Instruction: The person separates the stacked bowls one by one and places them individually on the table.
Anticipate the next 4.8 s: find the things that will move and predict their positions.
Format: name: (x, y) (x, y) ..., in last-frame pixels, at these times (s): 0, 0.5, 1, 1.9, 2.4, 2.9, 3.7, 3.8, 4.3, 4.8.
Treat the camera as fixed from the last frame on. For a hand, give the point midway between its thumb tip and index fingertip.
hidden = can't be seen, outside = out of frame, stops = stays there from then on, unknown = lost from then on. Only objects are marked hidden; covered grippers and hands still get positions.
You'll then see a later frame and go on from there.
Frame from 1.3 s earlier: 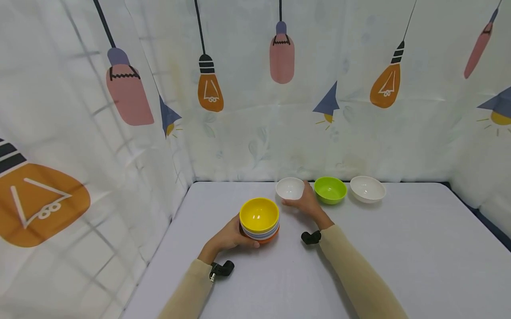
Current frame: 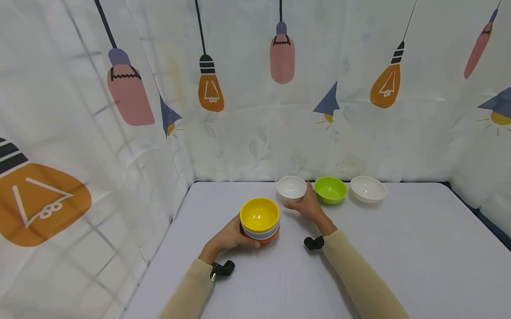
right hand: (288, 193) (291, 201) (274, 204) (256, 216) (253, 218) (252, 218) (251, 219) (252, 218) (252, 217) (256, 211)

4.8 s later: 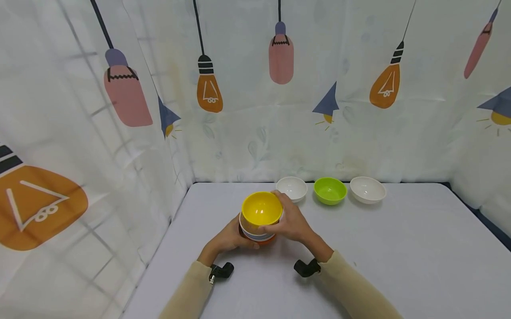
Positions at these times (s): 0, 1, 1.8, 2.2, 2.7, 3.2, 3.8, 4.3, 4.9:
yellow bowl: (262, 208) (277, 201) (310, 209) (330, 214) (351, 216) (364, 217) (374, 217) (382, 217) (385, 217)
right hand: (255, 212) (270, 203) (306, 210) (326, 216) (347, 217) (361, 218) (373, 220) (382, 220) (385, 220)

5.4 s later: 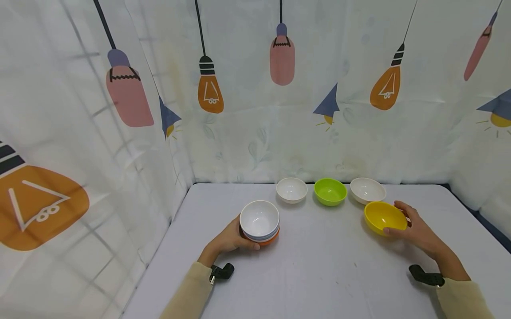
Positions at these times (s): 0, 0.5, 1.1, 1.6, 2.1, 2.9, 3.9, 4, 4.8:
white bowl: (259, 218) (259, 218) (259, 218) (259, 218) (260, 218) (260, 218) (264, 210) (265, 209) (274, 201)
right hand: (385, 217) (372, 205) (307, 223) (268, 221) (259, 222) (253, 222) (258, 213) (259, 212) (268, 204)

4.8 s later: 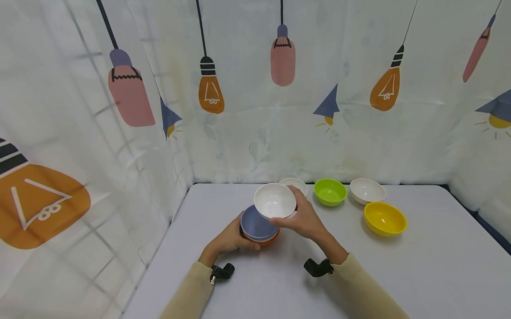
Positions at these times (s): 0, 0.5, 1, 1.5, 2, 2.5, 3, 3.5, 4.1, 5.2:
white bowl: (275, 201) (291, 200) (315, 208) (330, 215) (334, 217) stops
right hand: (269, 204) (286, 203) (312, 209) (327, 216) (332, 218) (333, 220) (335, 221) (335, 220) (336, 219) (313, 221)

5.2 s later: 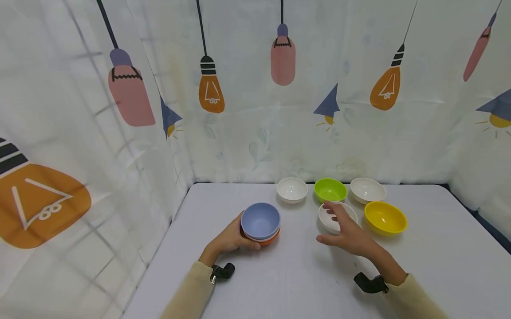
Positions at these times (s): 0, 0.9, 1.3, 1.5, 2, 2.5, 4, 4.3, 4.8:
blue bowl: (260, 220) (260, 220) (260, 220) (260, 220) (260, 220) (261, 219) (279, 202) (283, 201) (292, 199)
right hand: (313, 220) (264, 223) (260, 222) (259, 221) (257, 222) (256, 221) (276, 205) (280, 201) (289, 200)

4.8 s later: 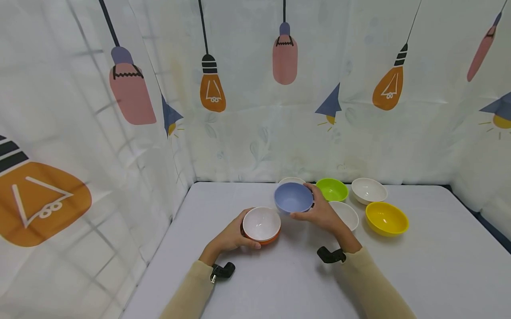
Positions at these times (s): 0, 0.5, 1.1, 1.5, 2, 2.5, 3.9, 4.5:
blue bowl: (293, 198) (297, 204) (296, 214) (294, 216) (297, 218) (295, 218) (301, 213) (301, 213)
right hand: (290, 200) (295, 205) (293, 213) (291, 216) (294, 219) (292, 219) (257, 225) (250, 226)

